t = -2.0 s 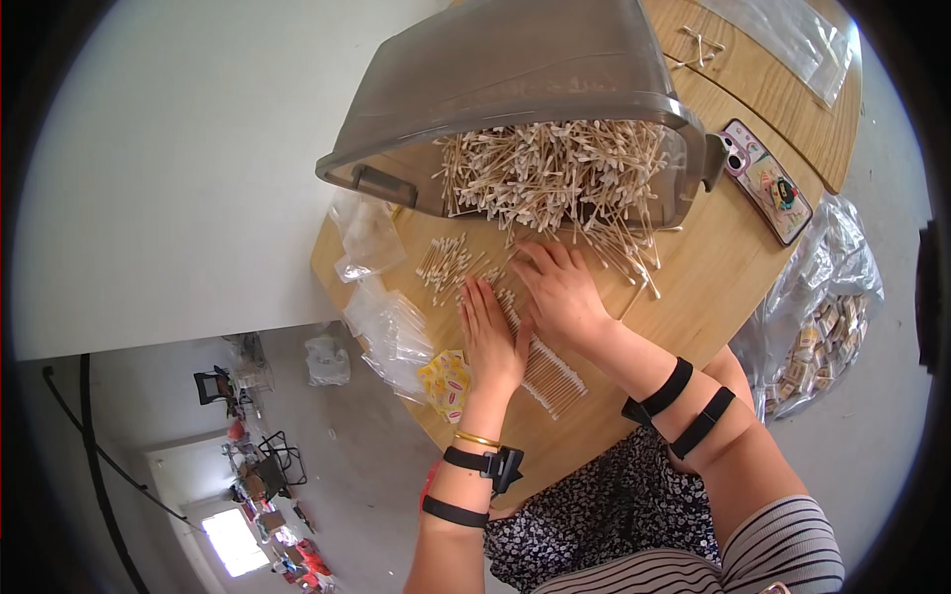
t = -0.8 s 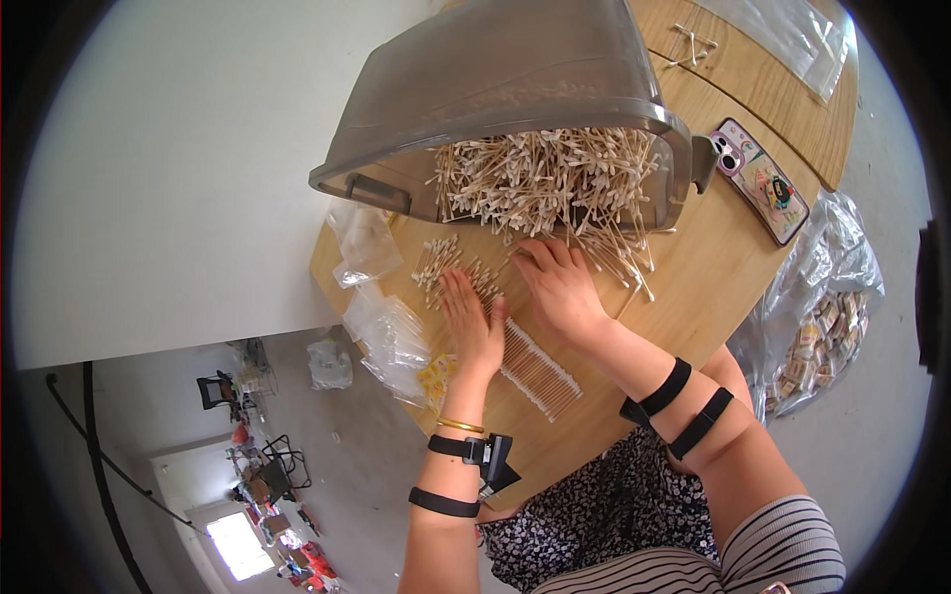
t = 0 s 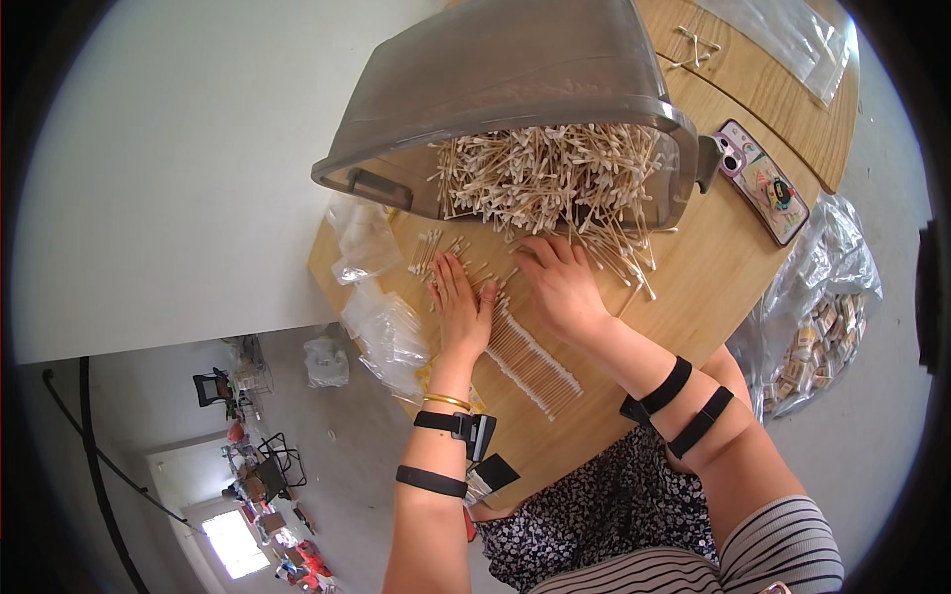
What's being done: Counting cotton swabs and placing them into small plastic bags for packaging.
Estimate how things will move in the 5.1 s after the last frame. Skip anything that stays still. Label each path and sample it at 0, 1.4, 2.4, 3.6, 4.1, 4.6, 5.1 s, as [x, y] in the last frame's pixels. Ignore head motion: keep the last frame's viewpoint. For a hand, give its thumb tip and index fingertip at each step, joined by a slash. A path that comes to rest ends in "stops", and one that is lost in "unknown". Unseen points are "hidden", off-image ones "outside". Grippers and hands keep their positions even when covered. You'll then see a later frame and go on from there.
left hand: [494, 283]/[447, 254] [503, 309]/[464, 274] [504, 303]/[462, 274] [517, 317]/[473, 281] [522, 328]/[483, 285] [515, 315]/[469, 276] [524, 331]/[480, 287]
right hand: [542, 282]/[523, 255] [535, 281]/[521, 249] [516, 302]/[496, 267] [522, 301]/[502, 271] stops

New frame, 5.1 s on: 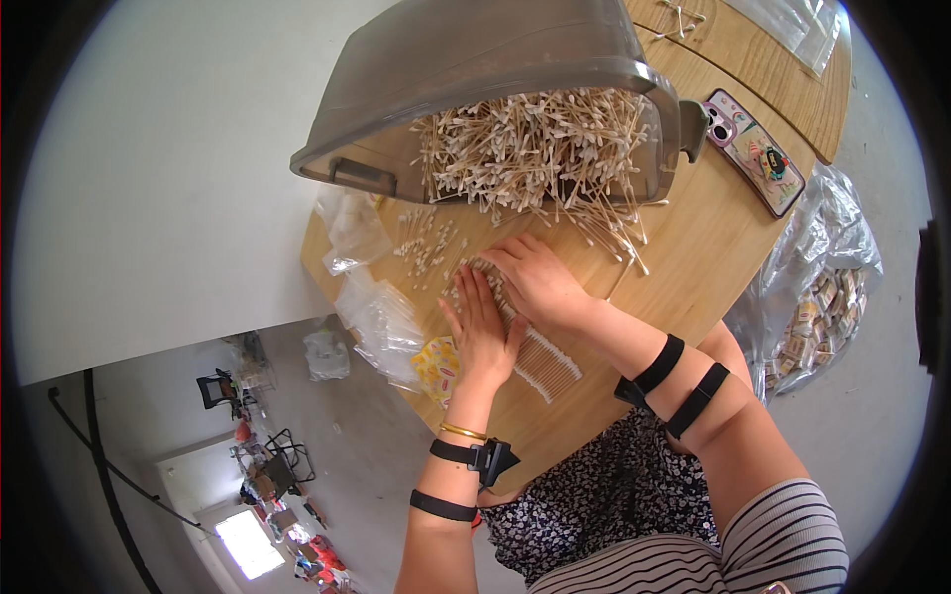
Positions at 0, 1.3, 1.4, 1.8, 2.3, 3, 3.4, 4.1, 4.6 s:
long row of cotton swabs: [522, 345] [507, 331] [510, 329] [508, 331] [508, 331] [527, 332] [518, 319] [524, 310] [515, 315]
left hand: [519, 316]/[473, 273] [437, 311]/[408, 291] [431, 315]/[411, 291] [427, 313]/[417, 292] [437, 321]/[416, 293] [466, 292]/[437, 268] [432, 293]/[421, 270] [533, 293]/[476, 272] [524, 288]/[466, 262]
right hand: [514, 279]/[490, 253] [518, 275]/[489, 245] [517, 272]/[492, 245] [511, 264]/[492, 247] [511, 259]/[495, 245] [477, 270]/[457, 254] [469, 238]/[453, 224] [533, 253]/[522, 247] [531, 234]/[516, 237]

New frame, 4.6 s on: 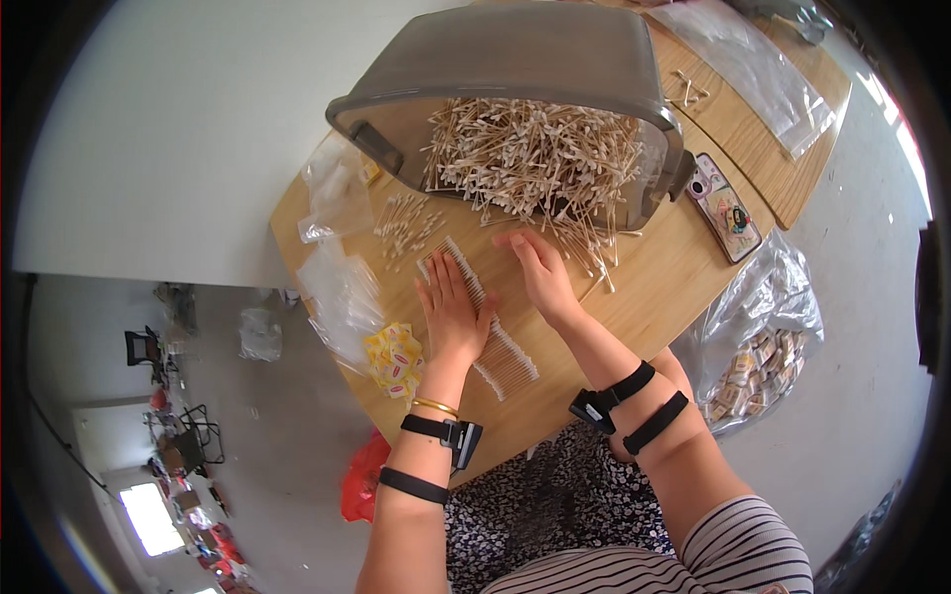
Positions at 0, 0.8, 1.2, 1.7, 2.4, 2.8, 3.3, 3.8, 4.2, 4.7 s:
left hand: [492, 292]/[442, 257] [483, 295]/[436, 257] [481, 284]/[433, 250] [518, 337]/[464, 293] [534, 369]/[478, 323] [528, 371]/[476, 328] [527, 362]/[472, 318] unknown

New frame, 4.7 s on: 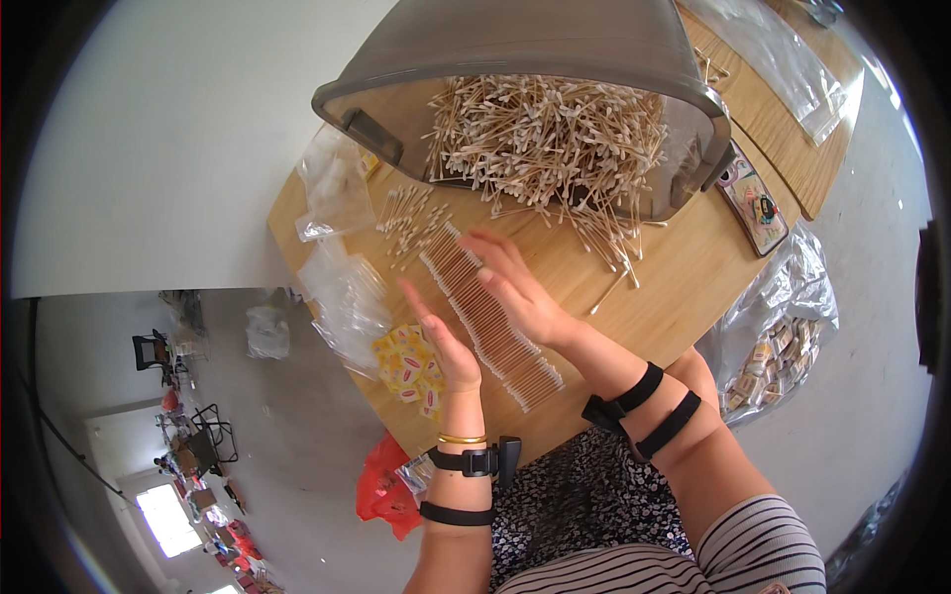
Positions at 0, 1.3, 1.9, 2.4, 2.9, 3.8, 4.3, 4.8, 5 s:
left hand: [424, 318]/[407, 276] [503, 280]/[450, 247] [554, 371]/[496, 325] unknown
right hand: [486, 274]/[466, 241] [530, 230]/[509, 210] [530, 225]/[502, 214] [532, 226]/[504, 223] [529, 245]/[498, 237] [506, 297]/[485, 266] [522, 270]/[496, 254] [771, 268]/[744, 241] [822, 315]/[805, 301]

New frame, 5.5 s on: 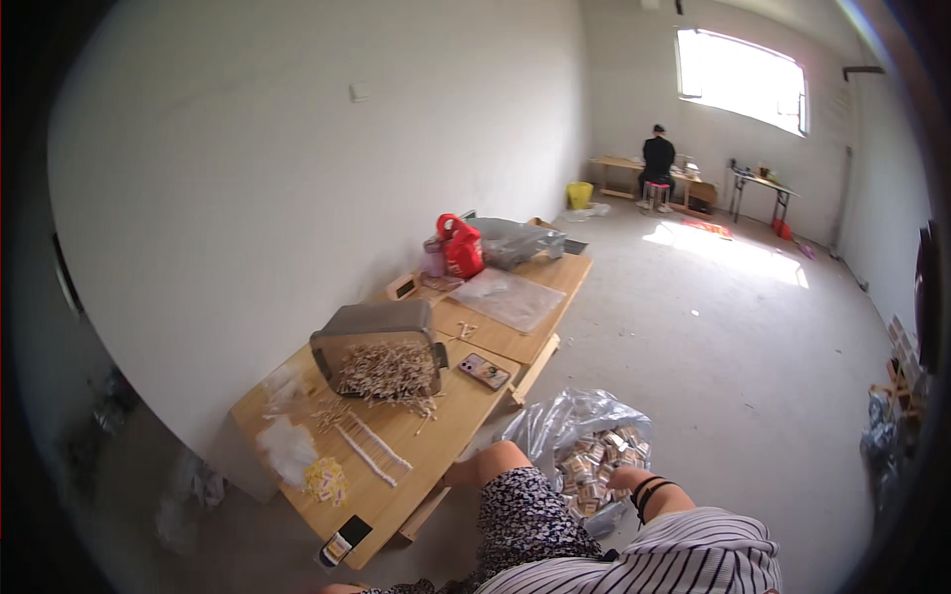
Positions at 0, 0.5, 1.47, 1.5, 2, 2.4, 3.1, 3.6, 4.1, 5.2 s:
left hand: [375, 573]/[360, 571] [426, 533]/[416, 533] outside outside outside [315, 532]/[315, 527] [407, 507]/[401, 499] [419, 494]/[394, 479] [422, 492]/[392, 476] [414, 494]/[388, 481]
right hand: [603, 488]/[612, 480] [616, 487]/[625, 480] [582, 480]/[586, 475] [582, 480]/[585, 475] [552, 461]/[552, 451] [438, 456]/[433, 432] [409, 471]/[395, 464] [409, 470]/[395, 467] [407, 467]/[393, 465] [421, 493]/[404, 462]

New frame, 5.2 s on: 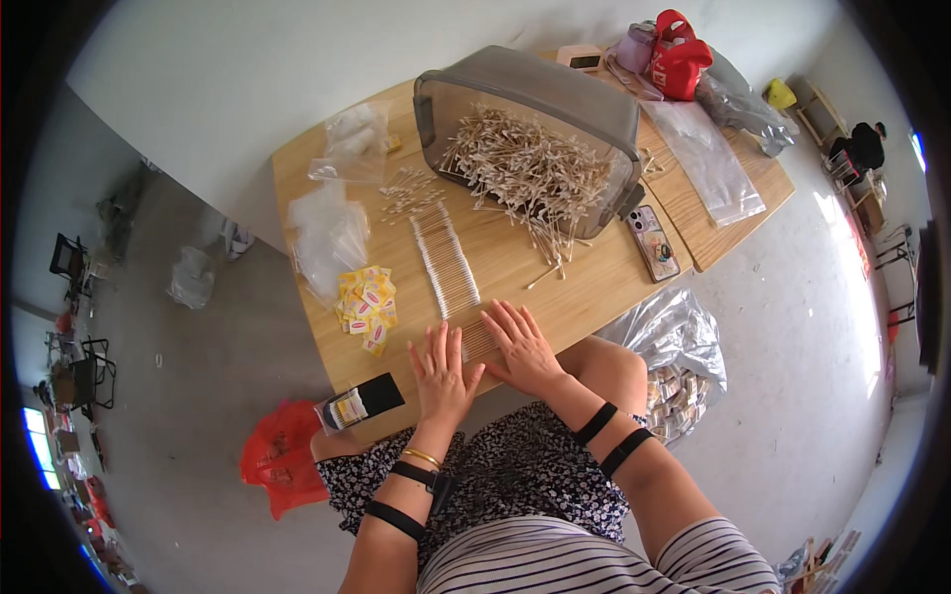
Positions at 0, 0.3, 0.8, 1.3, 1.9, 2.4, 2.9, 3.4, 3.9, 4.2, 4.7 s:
small bunch of cotton swabs: [474, 339] [476, 333] [472, 338] [467, 345] [437, 362] [411, 373] [387, 382] [372, 392] [359, 400] [356, 402] [349, 403]
left hand: [480, 363]/[454, 328] [479, 340]/[453, 312] [477, 353]/[445, 321] unknown
right hand: [488, 363]/[488, 311] [495, 354]/[498, 304] [483, 361]/[488, 307] [468, 361]/[478, 312] [438, 384]/[447, 330] unknown

